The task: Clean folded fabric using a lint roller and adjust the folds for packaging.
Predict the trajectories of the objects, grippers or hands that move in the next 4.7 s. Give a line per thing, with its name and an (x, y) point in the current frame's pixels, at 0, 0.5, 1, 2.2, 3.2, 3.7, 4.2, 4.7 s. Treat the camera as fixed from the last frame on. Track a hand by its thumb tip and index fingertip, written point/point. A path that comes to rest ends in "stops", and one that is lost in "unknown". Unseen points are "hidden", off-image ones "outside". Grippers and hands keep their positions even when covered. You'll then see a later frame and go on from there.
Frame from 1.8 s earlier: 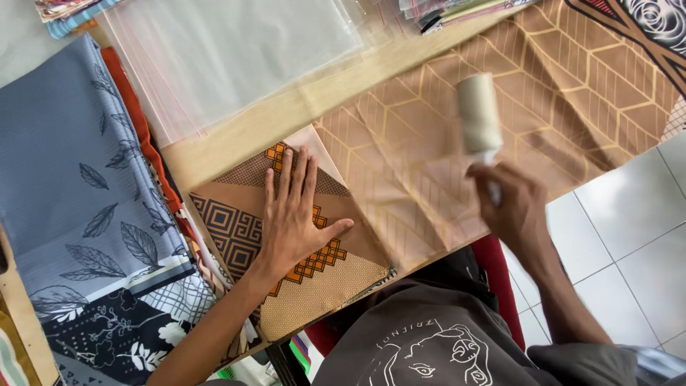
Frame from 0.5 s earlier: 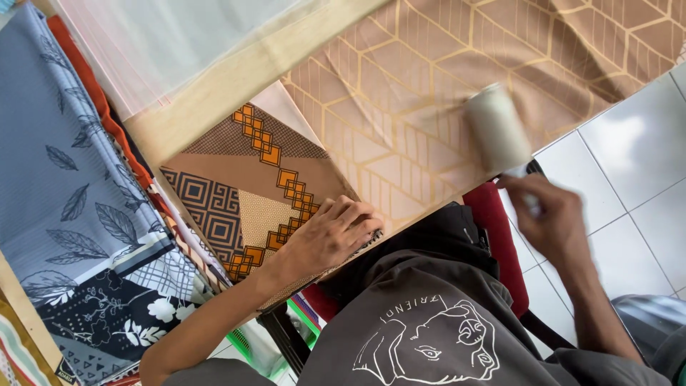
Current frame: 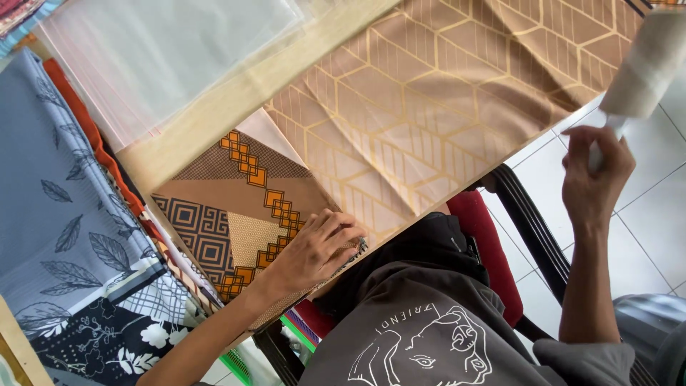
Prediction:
lint roller with white handle: (637, 86) outside hidden outside (387, 213) (433, 181) (398, 157) (420, 89)
left hand: (356, 251)/(363, 234) (364, 194)/(367, 161) (501, 89)/(521, 28) (516, 78)/(525, 19) (327, 176)/(318, 131) (331, 186)/(316, 136) (334, 198)/(289, 127) (335, 208)/(277, 129)
right hand: (580, 129)/(565, 138) outside outside (557, 38)/(539, 68) (408, 250)/(418, 239) (449, 215)/(456, 213) (413, 202)/(404, 191) (423, 139)/(409, 135)

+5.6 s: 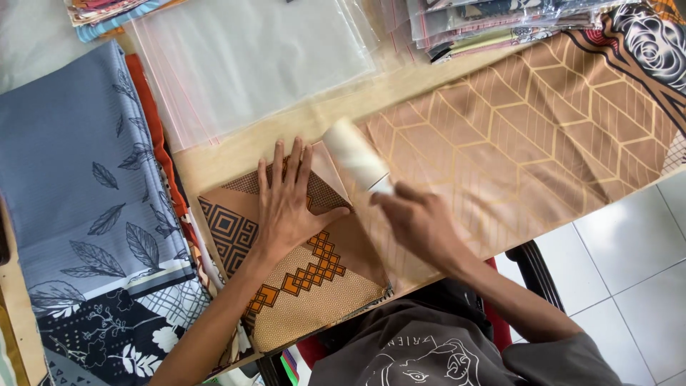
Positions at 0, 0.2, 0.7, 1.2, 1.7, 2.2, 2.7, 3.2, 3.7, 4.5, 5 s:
lint roller with white handle: (364, 166) (420, 129) (408, 181) (529, 160) (493, 225) (425, 267) (459, 254) (546, 226) (448, 250) (372, 123) (332, 96)
left hand: (353, 216)/(311, 145) (353, 216)/(311, 144) (350, 214)/(309, 143) (351, 216)/(309, 144) (352, 215)/(313, 147) (351, 213)/(311, 143) (350, 216)/(309, 144) (349, 216)/(309, 145) (347, 210)/(311, 146) (423, 303)/(419, 244) (317, 318)/(287, 282)
right hand: (390, 198)/(379, 199) (428, 170)/(422, 168) (423, 220)/(413, 217) (513, 205)/(503, 197) (484, 264)/(476, 256) (441, 305)/(426, 302) (458, 300)/(446, 295) (526, 267)/(519, 258) (455, 293)/(442, 290) (402, 134)/(402, 126) (363, 84)/(354, 73)

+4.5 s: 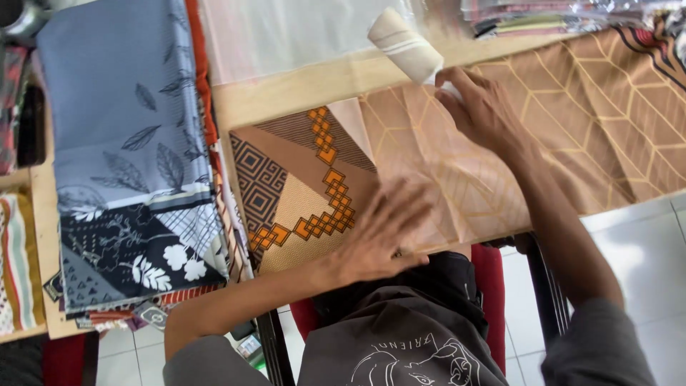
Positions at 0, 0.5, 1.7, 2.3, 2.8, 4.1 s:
lint roller with white handle: (418, 57) (374, 43) (398, 73) stops
brown geometric patterned fabric: (482, 150) (482, 150) (427, 175) (394, 191) (442, 198) (502, 150)
left hand: (429, 262)/(436, 204) (325, 254)/(303, 216) (231, 274)/(240, 266) (193, 298)/(204, 286) (278, 280)/(293, 267) (458, 227)/(479, 212)
right hand: (439, 92)/(440, 86) (406, 48)/(400, 33) (200, 143)/(204, 147) (148, 126)/(149, 145) unknown

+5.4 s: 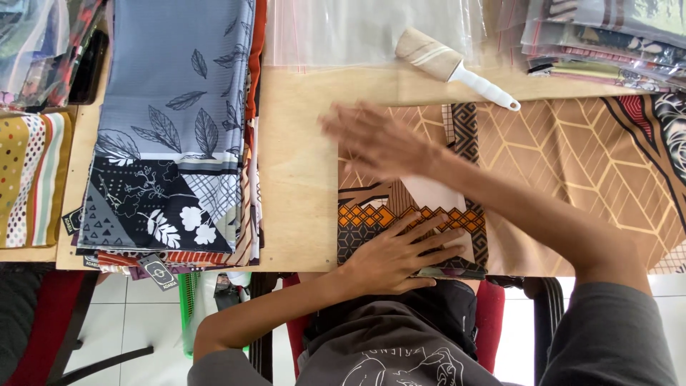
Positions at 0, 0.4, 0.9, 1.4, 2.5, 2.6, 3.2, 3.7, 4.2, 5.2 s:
lint roller with white handle: (448, 65) (448, 65) (448, 65) (448, 65) (448, 65) (448, 65) (435, 62) (295, 155) (276, 91) (444, 98)
brown geometric patterned fabric: (520, 188) (520, 188) (520, 188) (520, 188) (497, 188) (486, 188) (478, 182) stops
left hand: (439, 285)/(463, 249) (425, 266)/(441, 229) (346, 195)/(338, 163) (348, 216)/(344, 191) (316, 225)/(319, 220) (301, 227)/(307, 221) (413, 286)/(429, 241) (372, 266)/(383, 221) (366, 262)/(374, 217) (365, 138)/(368, 103)
right hand: (345, 170)/(319, 132) (339, 203)/(327, 184) (372, 198)/(354, 187) (351, 185)/(317, 186) (306, 150)/(309, 146) (292, 150)/(295, 147) (471, 78)/(489, 48) (373, 155)/(368, 145) (341, 98)/(337, 83) (477, 126)/(484, 106)

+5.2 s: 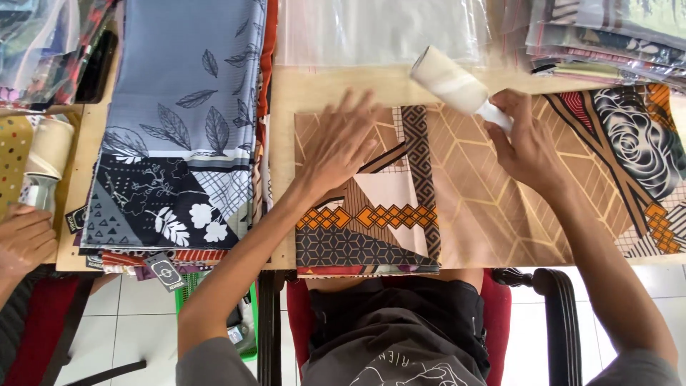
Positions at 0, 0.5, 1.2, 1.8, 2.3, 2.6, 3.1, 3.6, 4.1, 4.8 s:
lint roller with white handle: (464, 92) (436, 216) (440, 186) (426, 98) (435, 196) (449, 260) (378, 169) (330, 165) (316, 106) (344, 260)
left hand: (376, 139)/(380, 104) (424, 141)/(437, 111) (447, 284)/(469, 237) (446, 280)/(472, 237) (428, 157)/(445, 135) (419, 136)/(439, 113) (387, 263)/(404, 229) (364, 249)/(377, 212) (350, 238)/(359, 200) (321, 221)/(316, 182)
right hand: (485, 126)/(492, 107) (466, 225)/(453, 204) (470, 197)/(466, 179) (449, 110)/(448, 98) (463, 204)/(464, 196) (478, 259)/(477, 249) (407, 170)/(405, 161) (358, 164)/(354, 152) (342, 118)/(342, 107) (351, 297)/(340, 306)

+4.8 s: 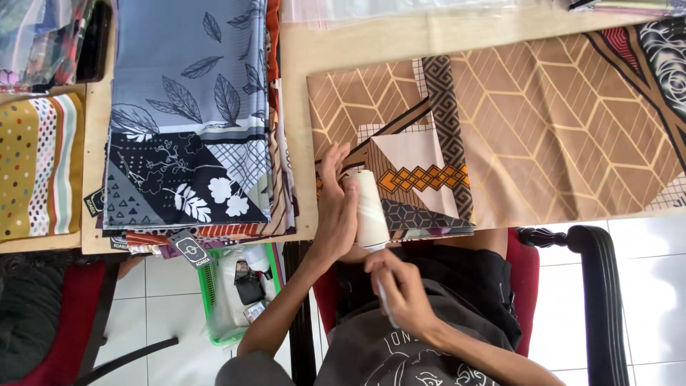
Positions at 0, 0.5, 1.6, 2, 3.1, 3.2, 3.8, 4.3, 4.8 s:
lint roller with white handle: (371, 228) (375, 213) (379, 205) (418, 200) (448, 64) (447, 56) (459, 160) (495, 170) (436, 49)
left hand: (349, 186)/(337, 147) (324, 187)/(318, 146) (351, 181)/(330, 137) (374, 181)/(353, 139) (478, 249)/(506, 204) (481, 251)/(506, 201) (448, 109)/(468, 79) (457, 205)/(484, 148) (468, 239)/(501, 203)
right hand: (381, 265)/(370, 274) (388, 252)/(374, 261) (393, 238)/(381, 249) (430, 238)/(412, 242) (472, 70)/(468, 57) (471, 64)/(470, 50) (489, 166)/(485, 154) (520, 182)/(513, 170) (462, 56)/(459, 46)

